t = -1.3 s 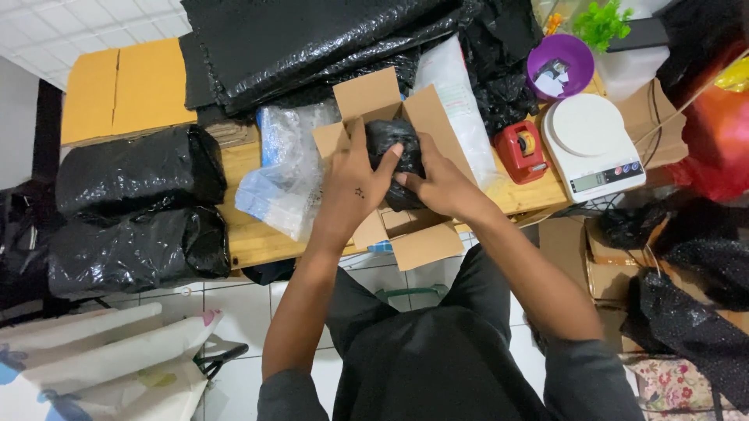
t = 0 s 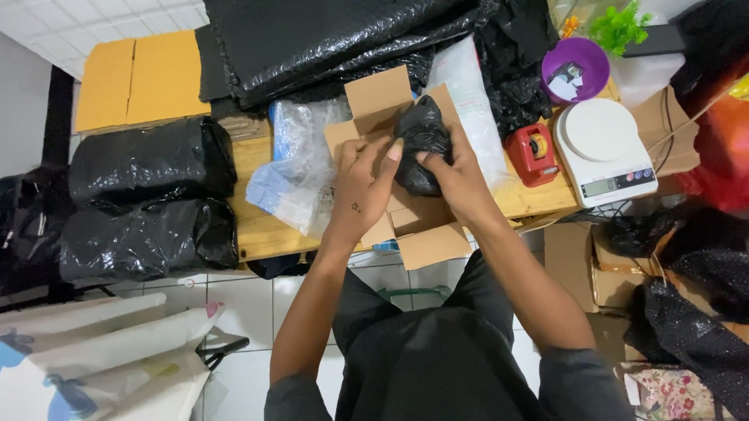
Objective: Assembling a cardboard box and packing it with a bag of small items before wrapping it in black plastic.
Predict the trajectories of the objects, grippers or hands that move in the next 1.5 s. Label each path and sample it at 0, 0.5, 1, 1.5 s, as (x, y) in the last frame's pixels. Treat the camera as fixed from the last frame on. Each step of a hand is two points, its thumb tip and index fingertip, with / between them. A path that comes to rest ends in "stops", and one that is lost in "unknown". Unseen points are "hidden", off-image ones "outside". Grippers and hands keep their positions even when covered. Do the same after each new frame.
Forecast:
small black plastic bag of items: (421, 146) (402, 162) (397, 176) (400, 174)
left hand: (397, 146)/(388, 139) (370, 165)/(336, 125) (369, 168)/(340, 135) (372, 167)/(346, 139)
right hand: (416, 150)/(424, 124) (406, 162)/(400, 140) (409, 177)/(398, 151) (408, 182)/(402, 165)

